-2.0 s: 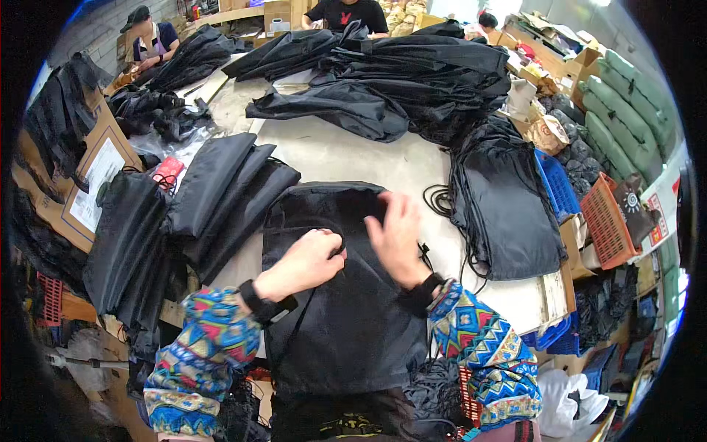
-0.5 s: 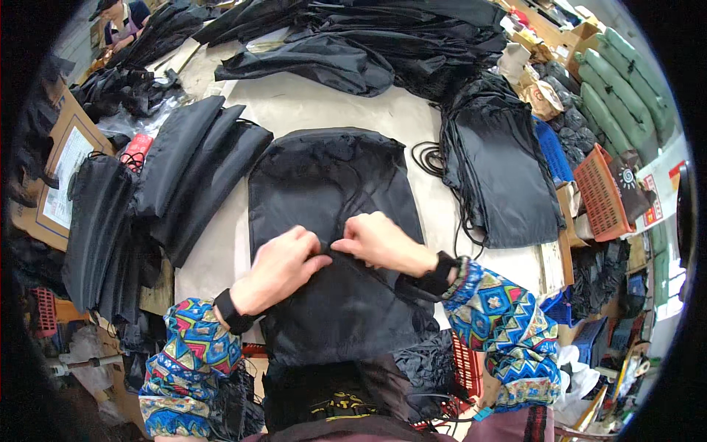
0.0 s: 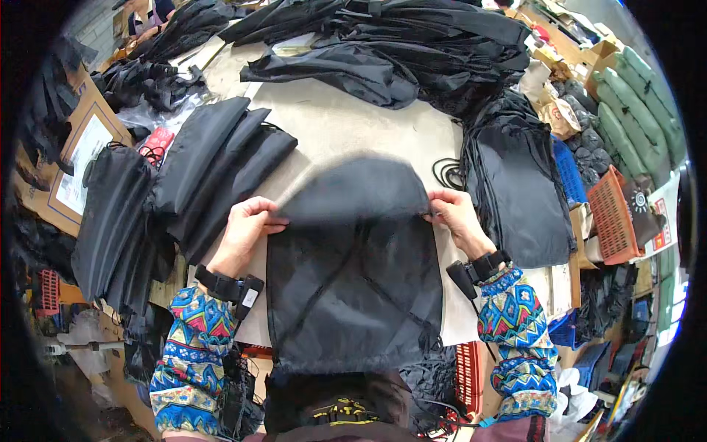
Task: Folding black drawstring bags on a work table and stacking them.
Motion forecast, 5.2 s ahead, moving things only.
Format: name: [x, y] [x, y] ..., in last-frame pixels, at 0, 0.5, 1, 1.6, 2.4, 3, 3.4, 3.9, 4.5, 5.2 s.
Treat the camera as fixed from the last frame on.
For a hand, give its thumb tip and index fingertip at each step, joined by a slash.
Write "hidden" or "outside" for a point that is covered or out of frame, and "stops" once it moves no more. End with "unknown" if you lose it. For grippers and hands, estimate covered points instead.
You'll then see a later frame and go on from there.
black drawstring bag: [353, 265] [355, 293] [358, 307] [352, 278] [271, 172] [212, 153] [224, 168] [255, 218] [254, 254] hidden
stack of folded black bags: [221, 175] [221, 175] [221, 175] [221, 175] [221, 175] [233, 175] [237, 184] [269, 227] [270, 257] [279, 336]
left hand: [268, 215]/[275, 209] [358, 286]/[381, 260] [343, 319]/[369, 303] [290, 282]/[283, 269] [232, 165]/[234, 150] [188, 156]/[181, 151] [195, 174]/[194, 160] [231, 226]/[235, 210] [241, 244]/[259, 239] [261, 341]/[270, 311]
right hand: [428, 202]/[422, 195] [439, 246]/[433, 215] [428, 340]/[415, 324] [419, 243]/[424, 245] [434, 206]/[436, 196] [229, 175]/[236, 173] [239, 195]/[263, 194] [294, 218]/[301, 215] [289, 272]/[285, 243] [317, 239]/[289, 227]

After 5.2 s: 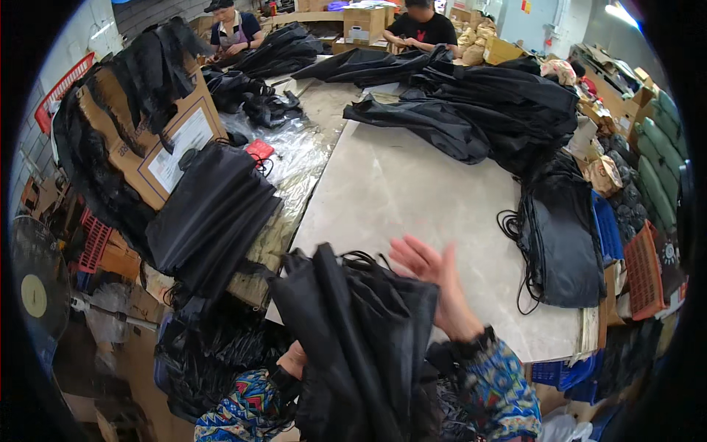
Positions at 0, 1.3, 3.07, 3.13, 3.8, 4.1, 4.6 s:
stack of folded black bags: [356, 337] [181, 191] [216, 219] [218, 217] [216, 218] [217, 219] [224, 221]
black fabric strip: [252, 269] [252, 269] [252, 269] [286, 306] [274, 236] [292, 210] [225, 185]
left hand: [340, 339]/[351, 315] [100, 184]/[106, 158] [200, 219]/[193, 213] [201, 218]/[194, 211] [200, 222]/[187, 215] [200, 222]/[189, 215] [211, 226]/[197, 215]
right hand: [423, 252]/[392, 244] [185, 188]/[193, 189] [269, 290]/[264, 286] [275, 290]/[273, 287] [293, 234]/[293, 224] [315, 198]/[318, 194] [232, 208]/[235, 176]

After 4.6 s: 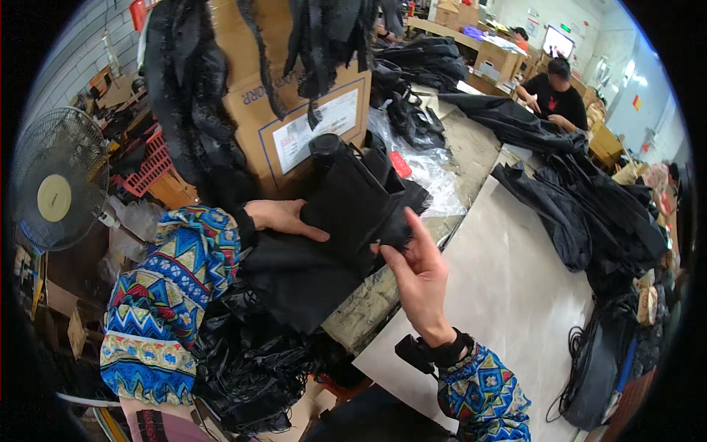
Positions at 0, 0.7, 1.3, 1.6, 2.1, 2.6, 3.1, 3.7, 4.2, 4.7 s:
stack of folded black bags: [331, 232] [333, 237] [327, 240] [329, 244] [335, 242] [319, 269] [335, 238] stops
stack of folded black bags: [315, 287] [340, 284] [335, 289] [336, 291] [335, 291] hidden hidden hidden hidden hidden
black fabric strip: [392, 227] [314, 215] [308, 210] [294, 194] [278, 212] [392, 248] [369, 247] [343, 213] [357, 214] [358, 219]
left hand: [322, 240]/[298, 209] [297, 229]/[300, 219] [284, 232]/[294, 222] [289, 185]/[294, 183] [303, 183]/[305, 188] [400, 196]/[389, 209] [322, 200]/[312, 200] [294, 182]/[301, 180] [303, 218]/[311, 211] [303, 211]/[297, 209]
right hand: [380, 250]/[395, 212] [330, 223]/[328, 198] [328, 228]/[320, 197] [335, 235]/[324, 194] [335, 237]/[325, 195] [318, 222]/[309, 201] [317, 224]/[307, 208] [316, 217]/[307, 210] [320, 219]/[306, 217] [314, 219]/[309, 217]

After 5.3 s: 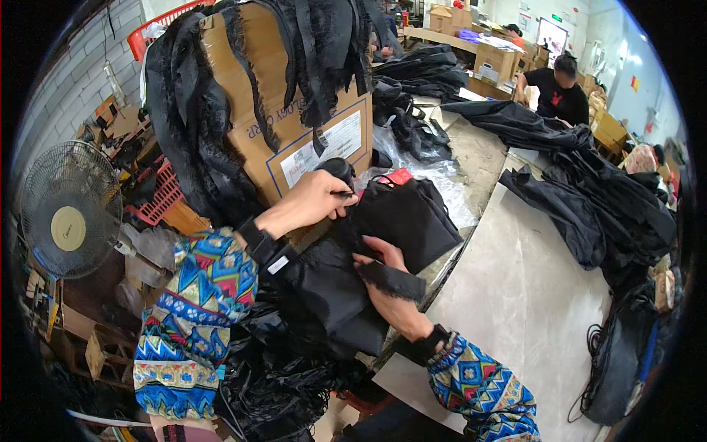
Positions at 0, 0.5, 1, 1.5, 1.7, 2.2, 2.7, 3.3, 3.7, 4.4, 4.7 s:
stack of folded black bags: [370, 260] [383, 285] [441, 342] [430, 351] [429, 350] [437, 350] [424, 345] [439, 386] [427, 355] [421, 357] [432, 361]
black fabric strip: [387, 278] [451, 340] [458, 369] [449, 380] [439, 383] [431, 342] [427, 342] [323, 289] [357, 339] [374, 334] [423, 330]
left hand: [344, 202]/[339, 204] [330, 220]/[327, 234] [425, 308]/[424, 319] [420, 427]/[436, 416] [430, 434]/[440, 420] [421, 359]/[425, 345] [374, 315]/[379, 324] [390, 351]/[396, 346] [351, 326]/[375, 322] [366, 328]/[389, 332] [379, 311]/[394, 328]
right hand: [353, 267]/[358, 243] [424, 329]/[421, 327] [434, 343]/[434, 345] [437, 324]/[423, 329] [434, 328]/[420, 331] [445, 340]/[426, 339] [475, 326]/[458, 348] [336, 328]/[347, 325] [391, 358]/[395, 346] [413, 354]/[405, 350] [470, 361]/[463, 358]

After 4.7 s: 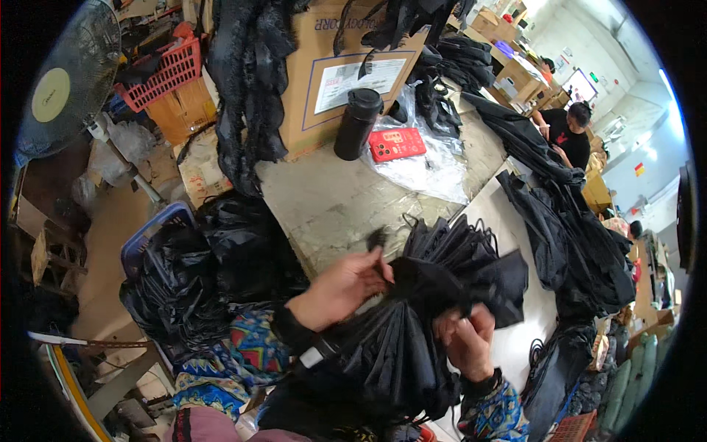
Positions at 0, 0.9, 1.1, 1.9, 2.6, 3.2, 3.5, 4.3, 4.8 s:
stack of folded black bags: [420, 315] [442, 343] [436, 341] [435, 340] [431, 342] [432, 345] [437, 352] [437, 351] [431, 348]
black fabric strip: [420, 282] [414, 280] [402, 264] [381, 284] [383, 288] [379, 276] [394, 304] [402, 288] [423, 320]
left hand: [379, 252]/[389, 273] [411, 328]/[420, 334] [386, 307]/[400, 313] [381, 289]/[393, 298] [393, 298]/[397, 310] [365, 294]/[372, 302] [415, 311]/[423, 322] [431, 298]/[438, 313] [376, 328]/[377, 322]
right hand: [457, 323]/[450, 319] [432, 319]/[426, 308] [415, 326]/[421, 308] [426, 337]/[413, 313] [418, 354]/[406, 351] [441, 347]/[430, 340] [426, 342]/[418, 329] [422, 348]/[421, 332] [424, 340]/[420, 341]

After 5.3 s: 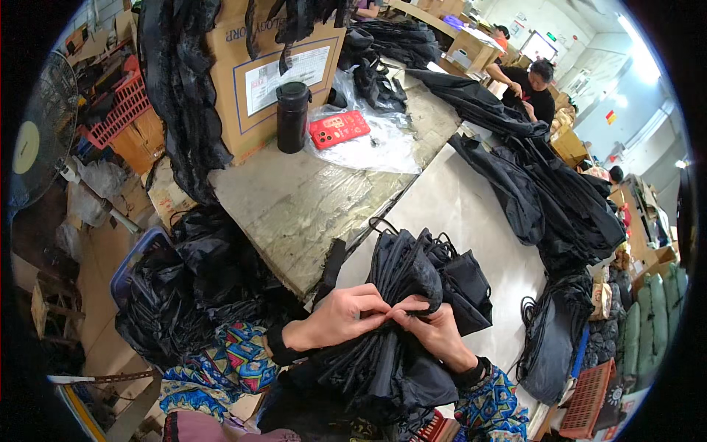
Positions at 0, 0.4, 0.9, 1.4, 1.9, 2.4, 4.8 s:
stack of folded black bags: [400, 323] [396, 322] [396, 321] [397, 318] [394, 313] [365, 272] [292, 300]
black fabric strip: [411, 287] [396, 314] [392, 314] [393, 313] [383, 306] [322, 268] [304, 301]
left hand: [383, 318]/[388, 310] [384, 318]/[383, 310] [383, 318]/[398, 306] [380, 315]/[387, 307] [370, 299]/[374, 292] [317, 267]/[319, 261] [264, 310]/[284, 303]
right hand: [395, 317]/[388, 312] [395, 320]/[391, 305] [403, 326]/[400, 315] [401, 325]/[404, 317] [409, 329]/[404, 316] [436, 312]/[440, 298] [389, 411]/[402, 369]

